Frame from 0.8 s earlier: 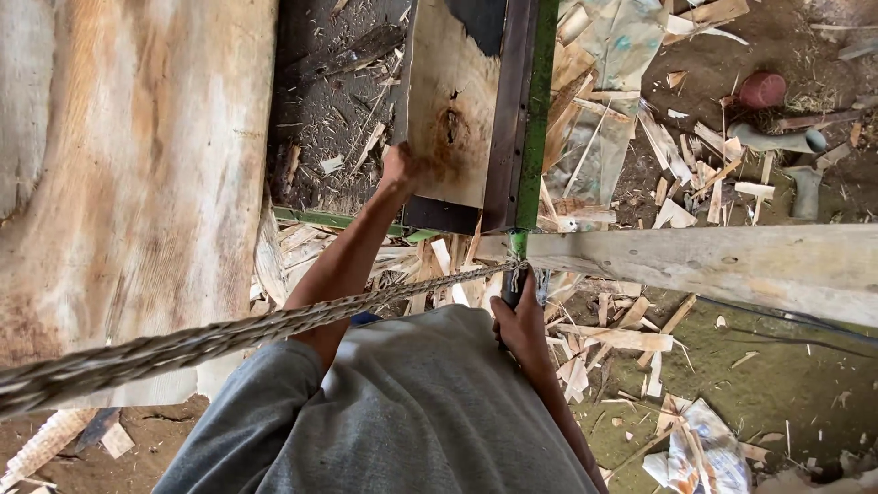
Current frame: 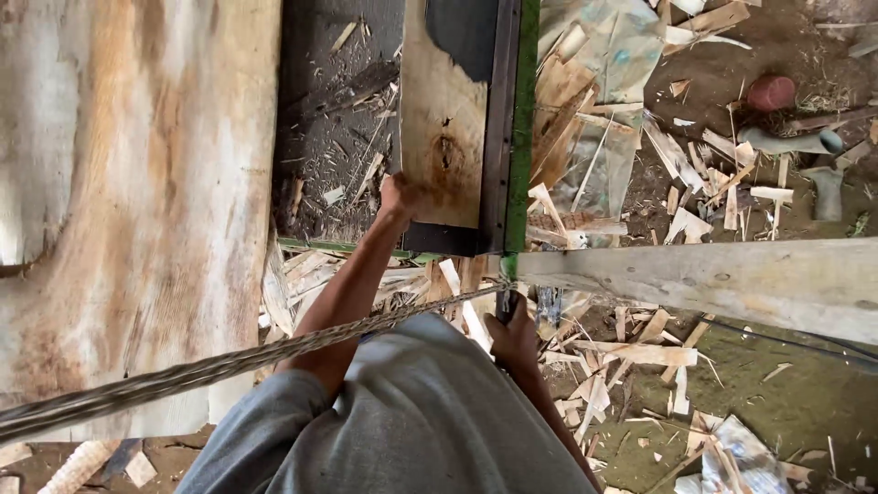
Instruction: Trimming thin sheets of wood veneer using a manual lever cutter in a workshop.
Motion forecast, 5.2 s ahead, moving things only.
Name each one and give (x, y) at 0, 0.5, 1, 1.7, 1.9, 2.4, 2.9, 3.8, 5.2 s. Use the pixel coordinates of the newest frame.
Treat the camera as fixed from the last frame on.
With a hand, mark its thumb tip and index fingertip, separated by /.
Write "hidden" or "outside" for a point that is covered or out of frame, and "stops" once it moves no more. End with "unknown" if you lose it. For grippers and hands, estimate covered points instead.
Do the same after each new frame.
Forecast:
small wood veneer sheet with a dark knot: (444, 140) (400, 123) (431, 116) (443, 136) (443, 135) (447, 135) (421, 147) (387, 165) (388, 146)
green cutter lever with blade and black grip: (514, 192) (529, 178) (535, 184) (524, 186) (510, 189) (526, 187) (514, 192) (522, 186) (530, 186)
left hand: (425, 184)/(422, 180) (449, 174)/(409, 132) (400, 156)/(410, 165) (410, 168)/(399, 133) (412, 166)/(401, 130) (413, 164)/(401, 130) (375, 173)/(382, 142) (351, 185)/(289, 157) (321, 132)/(319, 91)
right hand: (487, 311)/(509, 291) (497, 308)/(516, 291) (505, 315)/(525, 296) (500, 313)/(516, 292) (490, 315)/(511, 291) (500, 311)/(523, 289) (488, 317)/(504, 303) (500, 319)/(516, 298) (503, 313)/(515, 307)

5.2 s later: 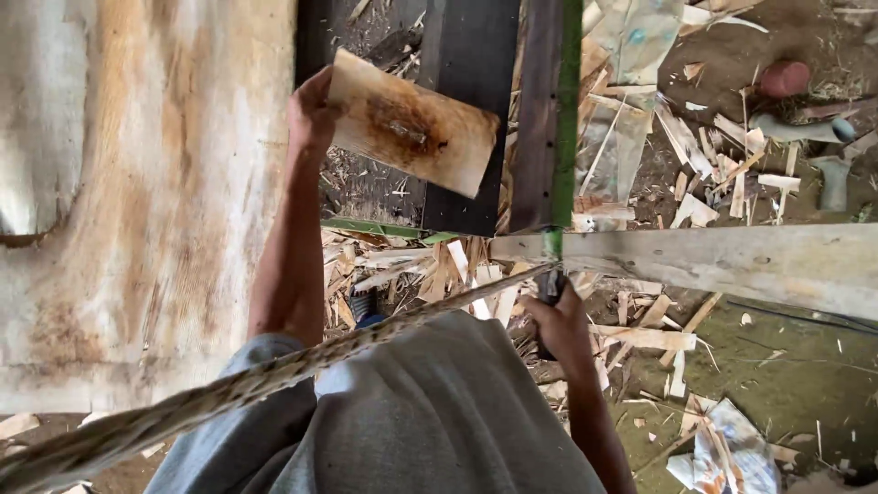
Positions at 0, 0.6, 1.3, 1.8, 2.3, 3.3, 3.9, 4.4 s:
small wood veneer sheet with a dark knot: (410, 126) (419, 133) (465, 106) (465, 105) (469, 105) (425, 125) (408, 197) (328, 198)
green cutter lever with blade and black grip: (558, 172) (556, 182) (549, 165) (552, 146) (523, 170) (550, 167) (542, 170) (542, 170)
left hand: (342, 108)/(343, 65) (433, 167)/(386, 159) (426, 111)/(430, 91) (426, 108)/(430, 90) (428, 114)/(427, 92) (394, 168)/(385, 173) (382, 253)/(375, 251) (327, 255)/(327, 239)
right hand: (525, 298)/(535, 294) (523, 302)/(536, 293) (515, 293)/(529, 279) (526, 288)/(542, 278) (495, 288)/(507, 276) (513, 279)/(519, 276) (480, 266)/(477, 263) (468, 278)/(468, 269)

